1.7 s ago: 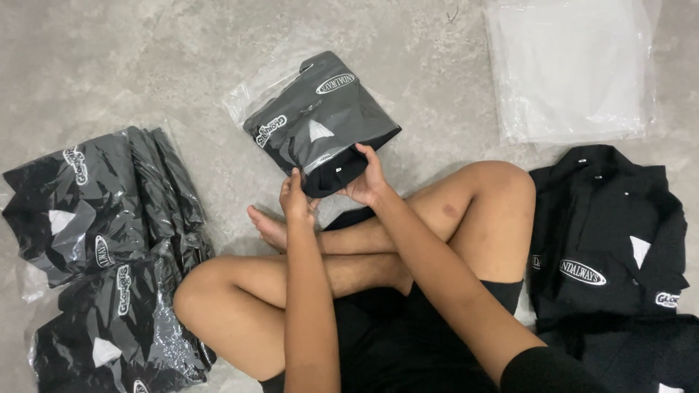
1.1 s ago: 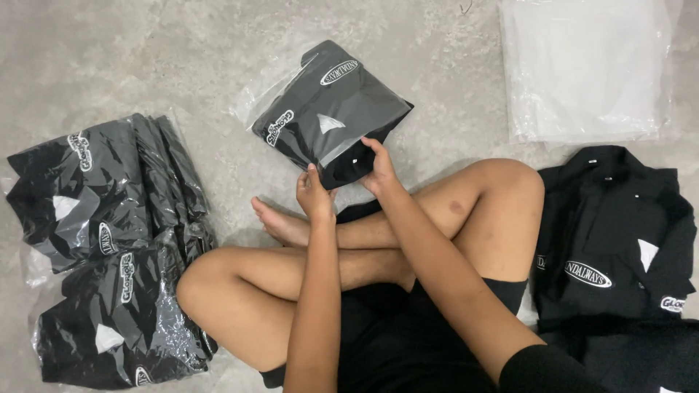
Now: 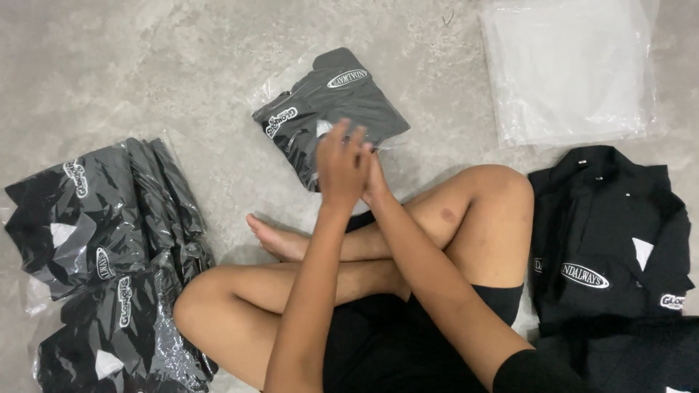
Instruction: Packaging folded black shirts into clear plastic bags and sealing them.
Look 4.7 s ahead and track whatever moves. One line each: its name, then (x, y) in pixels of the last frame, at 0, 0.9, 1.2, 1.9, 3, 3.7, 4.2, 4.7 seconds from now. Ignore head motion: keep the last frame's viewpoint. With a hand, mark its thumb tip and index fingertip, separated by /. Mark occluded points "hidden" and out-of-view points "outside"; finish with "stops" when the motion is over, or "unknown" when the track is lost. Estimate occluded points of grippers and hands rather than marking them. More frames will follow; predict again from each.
clear plastic bag: (327, 111) (326, 116) (326, 116) (341, 110) stops
left hand: (358, 144)/(351, 133) (371, 162)/(341, 133) (380, 163)/(388, 146) (328, 157)/(307, 153) (333, 189)/(339, 190) (330, 196)/(330, 194) (335, 200)/(334, 195) (327, 202)/(328, 197)
right hand: (354, 141)/(356, 142) (355, 143)/(341, 149) (364, 130)/(351, 135) (364, 132)/(351, 135) (422, 152)/(398, 145) (388, 174)/(409, 170) (410, 104)/(416, 90) (414, 118)/(418, 114)

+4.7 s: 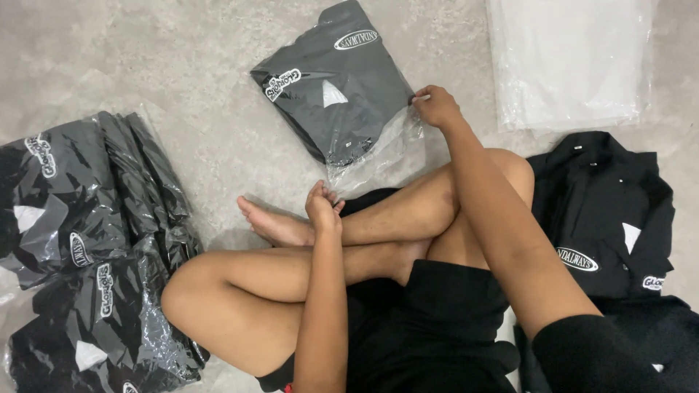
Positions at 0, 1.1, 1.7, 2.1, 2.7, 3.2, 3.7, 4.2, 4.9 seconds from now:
folded black shirt with white logos: (333, 83) (326, 85) (326, 86) (334, 92) (429, 47) (383, 94) (357, 84) (341, 78) (345, 78)
clear plastic bag: (339, 93) (329, 92) (329, 93) (336, 100) (429, 49) (380, 101) (357, 92) (342, 84) (346, 85)
left hand: (321, 186)/(321, 181) (335, 154)/(305, 130) (339, 163)/(298, 138) (340, 166)/(299, 138) (324, 152)/(326, 146) (321, 153)/(316, 152) (303, 162)/(291, 156) (346, 163)/(350, 137) (363, 184)/(358, 146)
right hand: (413, 100)/(417, 95) (363, 133)/(364, 98) (380, 114)/(402, 86) (379, 125)/(388, 113) (444, 60)/(460, 46) (368, 117)/(373, 97) (392, 118)/(406, 78) (382, 150)/(364, 129) (375, 177)/(374, 168)

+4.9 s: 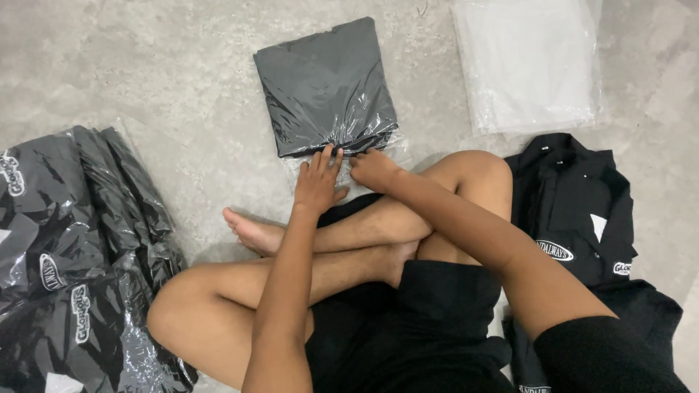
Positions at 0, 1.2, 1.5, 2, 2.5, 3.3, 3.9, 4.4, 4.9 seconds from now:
left hand: (347, 189)/(341, 152) (316, 155)/(311, 159) (313, 153)/(308, 158) (312, 152)/(302, 156) (296, 151)/(292, 150) (348, 167)/(344, 144) (345, 167)/(343, 144) stops
right hand: (358, 182)/(357, 174) (353, 147)/(355, 147) (352, 145)/(358, 145) (349, 141)/(359, 141) (366, 136)/(371, 128) (374, 143)/(376, 140) (383, 132)/(384, 130) (385, 138)/(387, 135) (387, 126)/(388, 128)

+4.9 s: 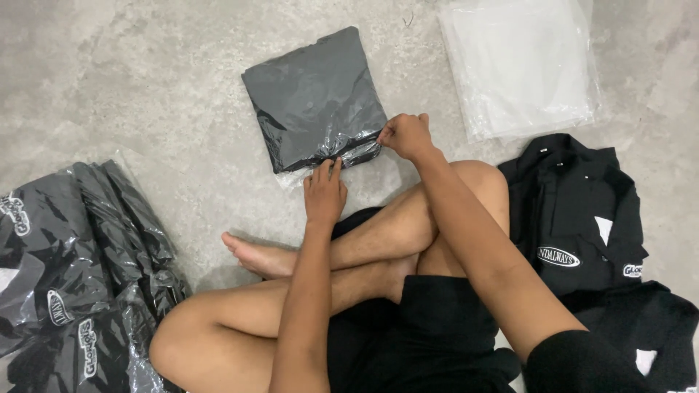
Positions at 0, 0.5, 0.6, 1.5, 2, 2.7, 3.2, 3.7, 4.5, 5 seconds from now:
folded black shirt with white logos: (315, 102) (313, 102) (313, 101) (314, 102) (316, 102) (315, 95) (310, 90) (309, 91) (319, 113) (348, 103)
clear plastic bag: (315, 104) (313, 104) (313, 103) (314, 105) (316, 104) (315, 97) (310, 92) (309, 94) (318, 115) (348, 106)
left hand: (339, 182)/(339, 160) (340, 182)/(338, 164) (338, 181)/(336, 164) (305, 183)/(296, 175) (332, 181)/(330, 169) (332, 162)/(330, 156) (335, 158)/(327, 151) (325, 163)/(319, 154) (329, 172)/(327, 156) (313, 128)/(312, 135)
right hand: (382, 140)/(383, 142) (377, 138)/(385, 136) (373, 142)/(381, 133) (366, 149)/(366, 146) (355, 164)/(353, 156) (351, 154)/(351, 152) (346, 154)/(347, 153) (374, 115)/(393, 93) (353, 136)/(355, 147) (407, 92)/(402, 101)

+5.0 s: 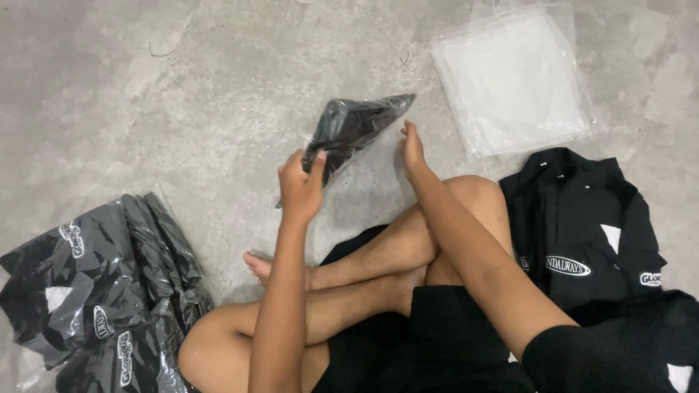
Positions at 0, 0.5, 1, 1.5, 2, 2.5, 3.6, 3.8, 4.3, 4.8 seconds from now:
folded black shirt with white logos: (349, 131) (337, 180) (336, 178) (337, 147) (321, 149) (327, 175) (222, 198) (67, 311) outside outside
clear plastic bag: (349, 133) (337, 180) (336, 178) (337, 147) (321, 149) (327, 175) (222, 198) (67, 311) outside outside
left hand: (320, 153)/(320, 160) (280, 187)/(294, 191) (260, 193)/(291, 189) (275, 193)/(264, 195) (303, 197)/(286, 191) (314, 192)/(289, 181) (167, 253)/(185, 245) (38, 392)/(51, 380) outside outside
right hand: (405, 120)/(403, 129) (354, 153)/(357, 146) (361, 151)/(362, 146) (368, 152)/(374, 170) (361, 165)/(368, 145) (338, 180)/(341, 152) (272, 153)/(268, 140) (116, 231)/(101, 213) outside/(60, 389) outside/(73, 372)

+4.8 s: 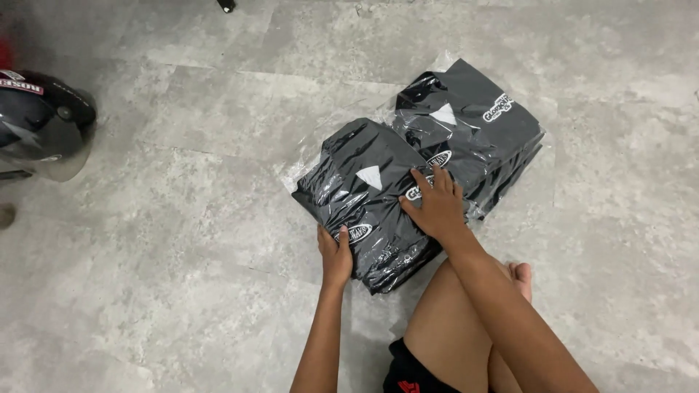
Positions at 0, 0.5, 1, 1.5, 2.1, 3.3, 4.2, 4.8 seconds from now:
folded black shirt with white logos: (366, 196) (368, 196) (371, 196) (374, 198) (395, 207) hidden hidden hidden
clear plastic bag: (366, 196) (368, 196) (371, 196) (374, 198) (395, 207) hidden hidden hidden
left hand: (344, 226)/(324, 220) (355, 225)/(327, 218) (356, 225)/(328, 219) (359, 224)/(330, 219) (388, 238)/(361, 217) outside outside outside
right hand: (401, 199)/(415, 170) (403, 203)/(416, 172) (403, 202)/(415, 169) (398, 211)/(406, 180) (566, 276)/(594, 256) outside outside outside

